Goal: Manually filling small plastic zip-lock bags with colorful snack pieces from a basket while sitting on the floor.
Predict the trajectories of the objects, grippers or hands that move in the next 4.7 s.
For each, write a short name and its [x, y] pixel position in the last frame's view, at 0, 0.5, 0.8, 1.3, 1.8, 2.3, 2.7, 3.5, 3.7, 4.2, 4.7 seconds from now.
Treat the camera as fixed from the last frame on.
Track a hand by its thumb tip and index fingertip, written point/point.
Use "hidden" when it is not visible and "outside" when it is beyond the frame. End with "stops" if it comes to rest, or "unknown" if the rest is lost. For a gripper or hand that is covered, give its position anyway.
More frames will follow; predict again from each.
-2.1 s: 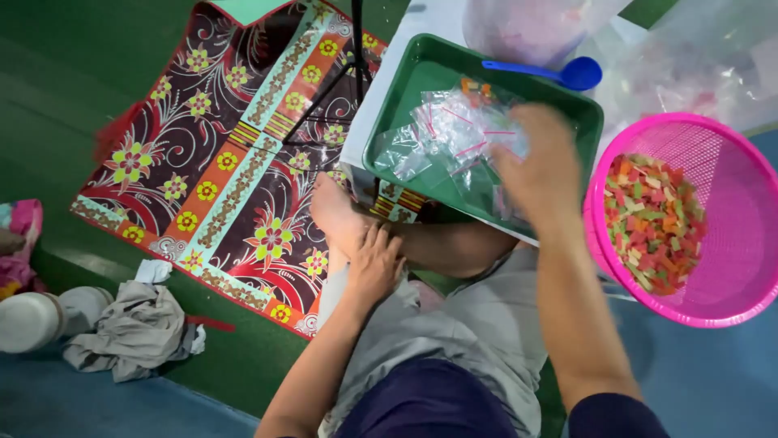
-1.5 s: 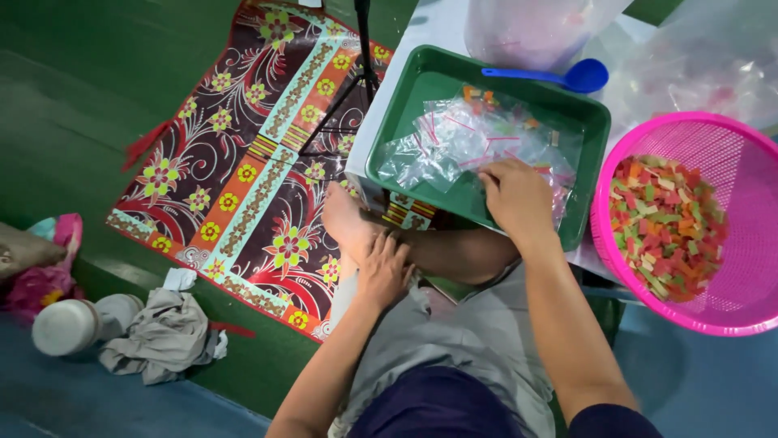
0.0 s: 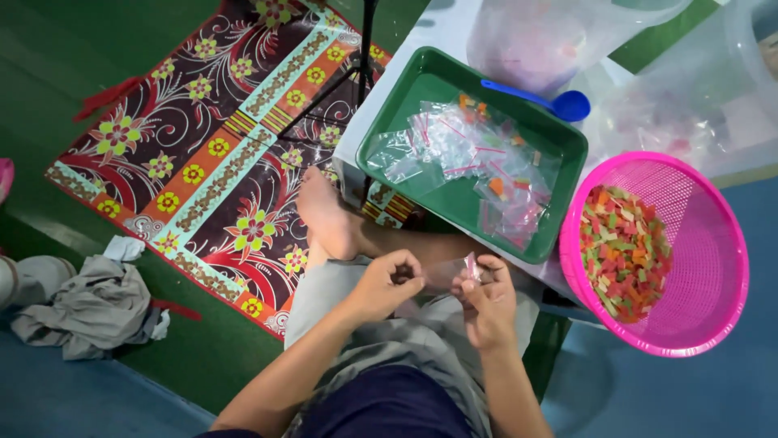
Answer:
small clear zip-lock bag: [468, 270] [440, 282] [428, 288] [422, 293] [416, 276] [417, 297] [435, 307] [433, 300] [432, 303] stops
left hand: [422, 283]/[420, 279] [416, 279]/[417, 254] [421, 277]/[426, 278] [414, 283]/[415, 281] [417, 299]/[415, 296] [411, 292]/[414, 288] [413, 306]/[422, 306] [425, 306]/[424, 299] stops
right hand: [465, 280]/[484, 263] [433, 286]/[453, 257] [432, 288]/[446, 263] [428, 284]/[442, 291] [423, 293]/[427, 290] [424, 296]/[429, 294] [450, 313]/[452, 307] [602, 277]/[605, 268] [609, 290]/[628, 265] [616, 293]/[621, 279] [621, 302]/[622, 296]

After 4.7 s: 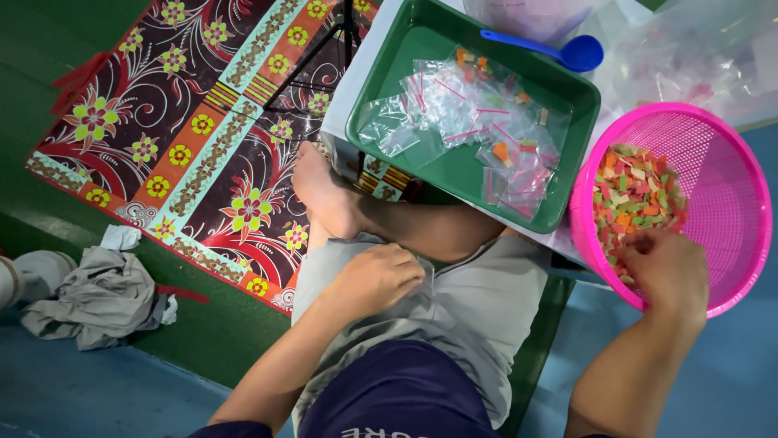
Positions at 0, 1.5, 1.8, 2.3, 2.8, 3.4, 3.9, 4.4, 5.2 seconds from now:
small clear zip-lock bag: [424, 277] [461, 148] [460, 149] [462, 158] [465, 188] [464, 198] [483, 186] hidden hidden
orange snack piece: hidden [508, 150] [467, 144] hidden hidden hidden hidden hidden hidden
left hand: [418, 281]/[420, 275] [453, 154]/[454, 138] [460, 156]/[456, 133] [460, 165]/[461, 146] [451, 191]/[460, 180] [449, 204]/[460, 199] [440, 215]/[436, 196] [384, 234]/[381, 220] [386, 234]/[380, 227]
right hand: [629, 256]/[631, 249] [502, 152]/[520, 143] [466, 145]/[475, 135] [468, 146]/[470, 142] [474, 183]/[475, 177] [464, 207]/[469, 203] [490, 189]/[493, 191] outside [473, 169]/[477, 157]

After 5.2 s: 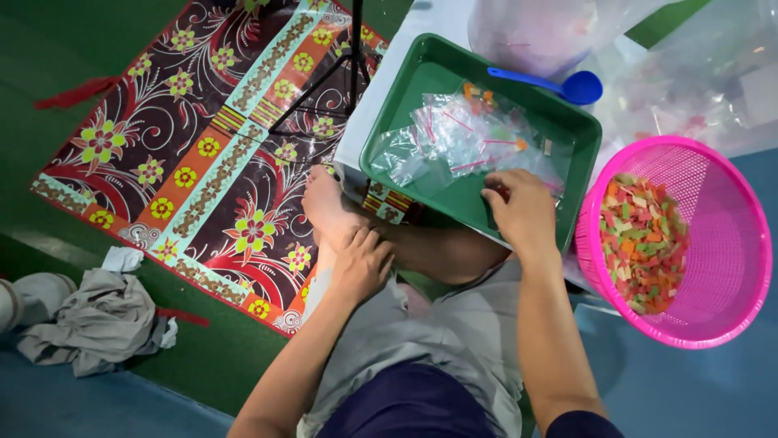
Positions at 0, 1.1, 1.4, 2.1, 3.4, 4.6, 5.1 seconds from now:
small clear zip-lock bag with green snack: hidden hidden [512, 212] [511, 215] [420, 296] stops
left hand: [396, 256]/[390, 249] [393, 257]/[391, 248] [393, 258]/[390, 249] [393, 259]/[390, 249] [420, 293]/[422, 274] [414, 289]/[421, 274] [419, 291]/[420, 282]
right hand: [482, 194]/[486, 183] [493, 206]/[497, 199] [489, 207]/[501, 196] [500, 198]/[506, 197] [423, 291]/[426, 280] [422, 295]/[425, 286] [425, 290]/[429, 286]

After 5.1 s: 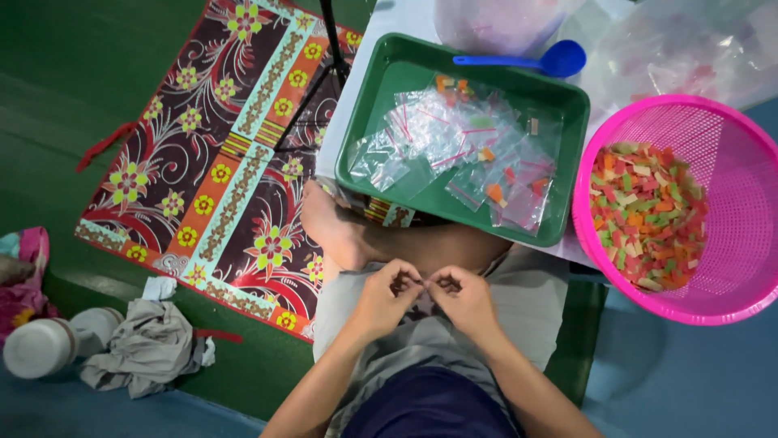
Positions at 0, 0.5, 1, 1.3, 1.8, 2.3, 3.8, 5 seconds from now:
small clear zip-lock bag with green snack: [425, 296] [431, 296] [428, 292] [431, 291] [423, 289] [423, 297] [423, 300] [772, 216]
left hand: [418, 291]/[419, 281] [423, 292]/[425, 285] [426, 286]/[423, 286] [417, 290]/[423, 290] [415, 289]/[415, 287] [412, 290]/[422, 272] [416, 292]/[417, 295] [390, 262]/[389, 246]
right hand: [426, 288]/[431, 284] [440, 291]/[445, 286] [457, 271]/[449, 259] [448, 284]/[444, 272] [434, 294]/[440, 256] [421, 299]/[427, 291] [427, 292]/[429, 293] outside

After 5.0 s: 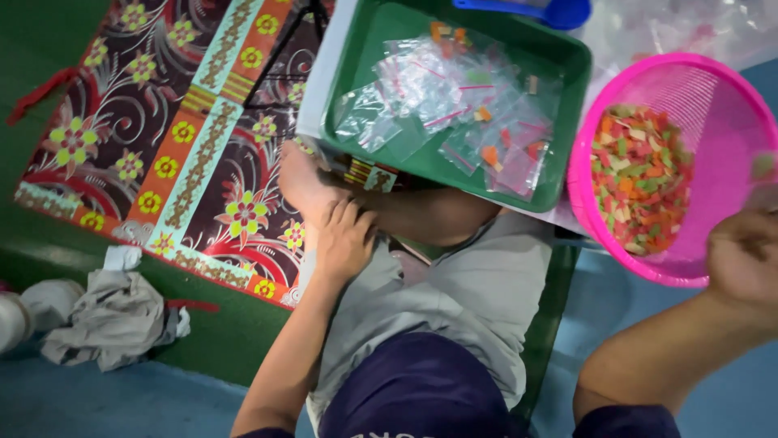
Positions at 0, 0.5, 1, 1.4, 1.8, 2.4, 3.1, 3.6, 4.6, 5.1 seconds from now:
small clear zip-lock bag with snack: [463, 148] [463, 148] [463, 148] [463, 148] [461, 152] [421, 257] [434, 245] [422, 252] [422, 260] [575, 190]
left hand: [376, 228]/[374, 212] [377, 225]/[372, 213] [379, 226]/[374, 216] [381, 228]/[377, 218] [378, 228]/[373, 220] [413, 272]/[415, 247] [424, 258]/[422, 252] [407, 249]/[406, 242] [404, 247]/[410, 238] [414, 244]/[414, 225]

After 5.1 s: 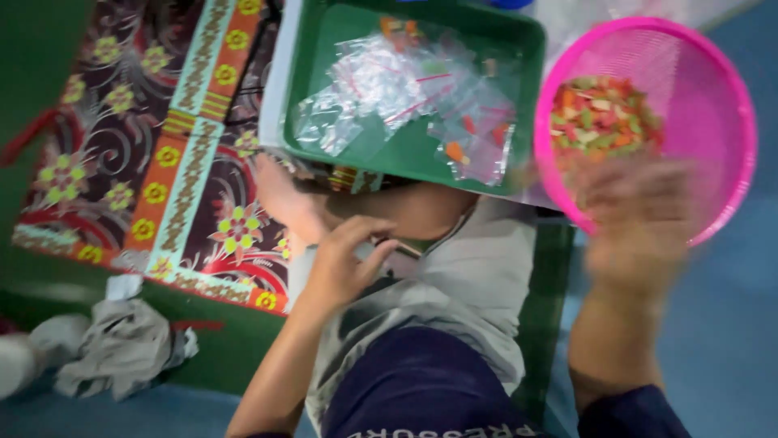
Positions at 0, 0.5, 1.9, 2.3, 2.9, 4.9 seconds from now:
small zip-lock bag with orange snack: [456, 152] [456, 152] [659, 48] hidden hidden hidden
left hand: [393, 247]/[392, 228] [396, 252]/[397, 241] [385, 260]/[386, 247] [388, 259]/[391, 245] [387, 265]/[387, 253] [378, 253]/[379, 236]
right hand: [630, 181]/[634, 188] [767, 25]/outside [745, 10]/outside [731, 32]/[692, 27] [457, 141]/[484, 101] outside

